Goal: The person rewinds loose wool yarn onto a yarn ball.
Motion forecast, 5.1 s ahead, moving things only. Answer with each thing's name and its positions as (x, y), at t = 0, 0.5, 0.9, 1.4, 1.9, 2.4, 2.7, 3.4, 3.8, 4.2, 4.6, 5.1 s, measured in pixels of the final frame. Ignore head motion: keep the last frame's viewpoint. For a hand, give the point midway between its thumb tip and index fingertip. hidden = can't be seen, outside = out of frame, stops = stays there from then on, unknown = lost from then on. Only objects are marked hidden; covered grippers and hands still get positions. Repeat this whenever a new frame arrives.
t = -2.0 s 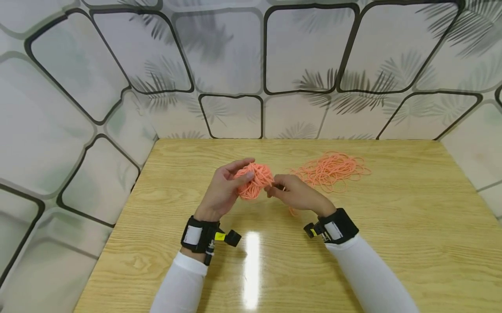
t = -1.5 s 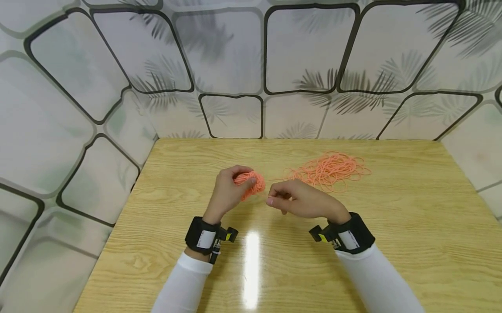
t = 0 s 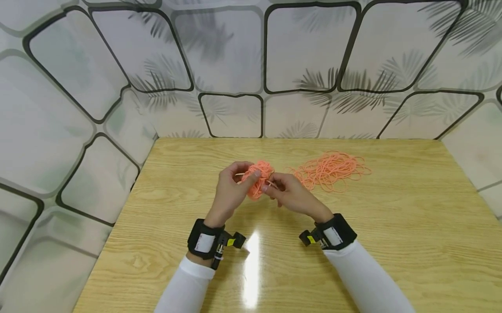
orange yarn ball: (257, 179) (256, 182) (243, 168) (261, 196) (256, 172) (250, 176) (269, 202) (245, 166) (265, 204) (262, 174) (249, 168) (267, 203)
left hand: (257, 169) (256, 174) (242, 164) (264, 191) (254, 166) (252, 173) (268, 198) (246, 166) (265, 197) (256, 170) (248, 165) (265, 196)
right hand: (264, 190) (267, 184) (268, 199) (270, 180) (266, 188) (270, 196) (277, 178) (268, 200) (276, 179) (268, 186) (269, 190) (277, 177)

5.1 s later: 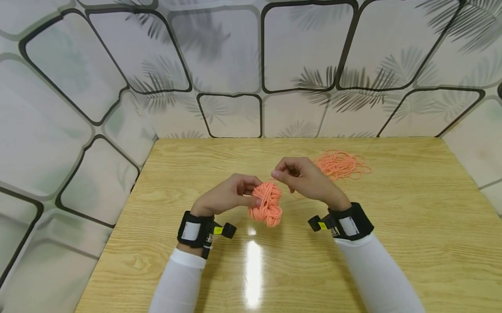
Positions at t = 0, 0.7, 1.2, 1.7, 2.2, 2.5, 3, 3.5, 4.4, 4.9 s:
orange yarn ball: (266, 203) (242, 161) (267, 195) (251, 171) (265, 209) (256, 187) (234, 151) (257, 197) (246, 170) (265, 196)
left hand: (264, 196) (242, 159) (264, 187) (250, 168) (264, 200) (253, 182) (229, 151) (257, 190) (245, 167) (261, 188)
right hand: (275, 177) (268, 195) (274, 175) (265, 194) (273, 179) (273, 179) (276, 192) (283, 176) (263, 201) (269, 173)

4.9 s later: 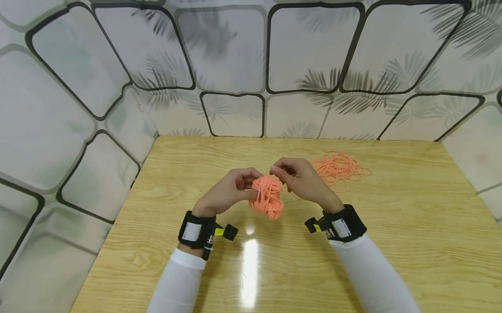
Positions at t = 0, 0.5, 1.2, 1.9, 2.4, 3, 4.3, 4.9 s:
orange yarn ball: (267, 196) (252, 168) (268, 185) (254, 171) (269, 181) (258, 169) (247, 161) (270, 198)
left hand: (264, 188) (248, 165) (263, 178) (251, 167) (263, 175) (254, 166) (244, 159) (267, 187)
right hand: (272, 173) (266, 197) (275, 174) (268, 183) (274, 171) (268, 191) (269, 201) (279, 175)

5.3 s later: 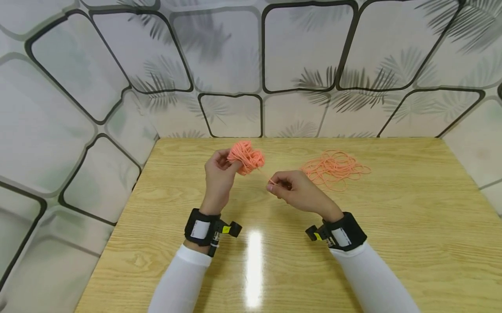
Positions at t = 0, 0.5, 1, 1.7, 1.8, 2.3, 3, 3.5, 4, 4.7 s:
orange yarn ball: (246, 157) (268, 196) (258, 166) (264, 189) (265, 193) (247, 158) (265, 193) (250, 167) (267, 197) (244, 167)
left hand: (240, 156) (265, 186) (251, 163) (260, 181) (261, 184) (241, 157) (262, 183) (244, 164) (263, 186) (240, 164)
right hand: (269, 190) (275, 179) (268, 192) (272, 176) (274, 172) (268, 193) (273, 171) (262, 197) (272, 170) (263, 195)

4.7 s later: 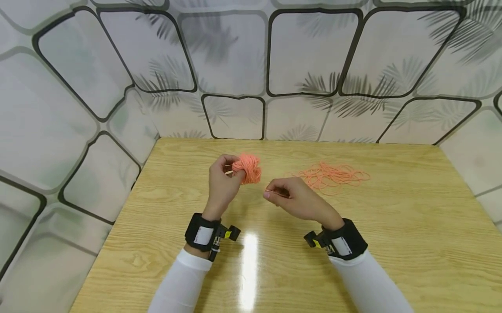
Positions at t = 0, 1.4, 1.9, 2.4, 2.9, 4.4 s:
orange yarn ball: (247, 169) (259, 188) (261, 170) (252, 176) (264, 185) (248, 163)
loose orange yarn: (332, 176) (332, 176) (332, 176) (332, 176) (332, 176) (321, 191)
left hand: (243, 166) (258, 179) (254, 168) (250, 170) (257, 177) (242, 163)
right hand: (266, 197) (270, 178) (268, 185) (266, 189) (274, 176) (266, 197)

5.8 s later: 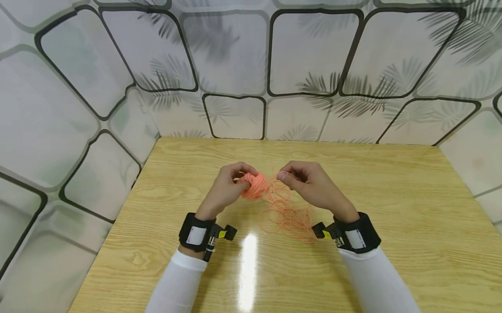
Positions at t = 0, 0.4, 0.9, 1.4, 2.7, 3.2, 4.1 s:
orange yarn ball: (254, 185) (257, 171) (253, 176) (266, 189) (255, 163) (271, 202) (264, 199)
left hand: (253, 177) (249, 169) (250, 171) (259, 180) (247, 164) (264, 189) (259, 190)
right hand: (279, 179) (278, 182) (274, 184) (275, 180) (265, 198) (278, 177) (280, 181)

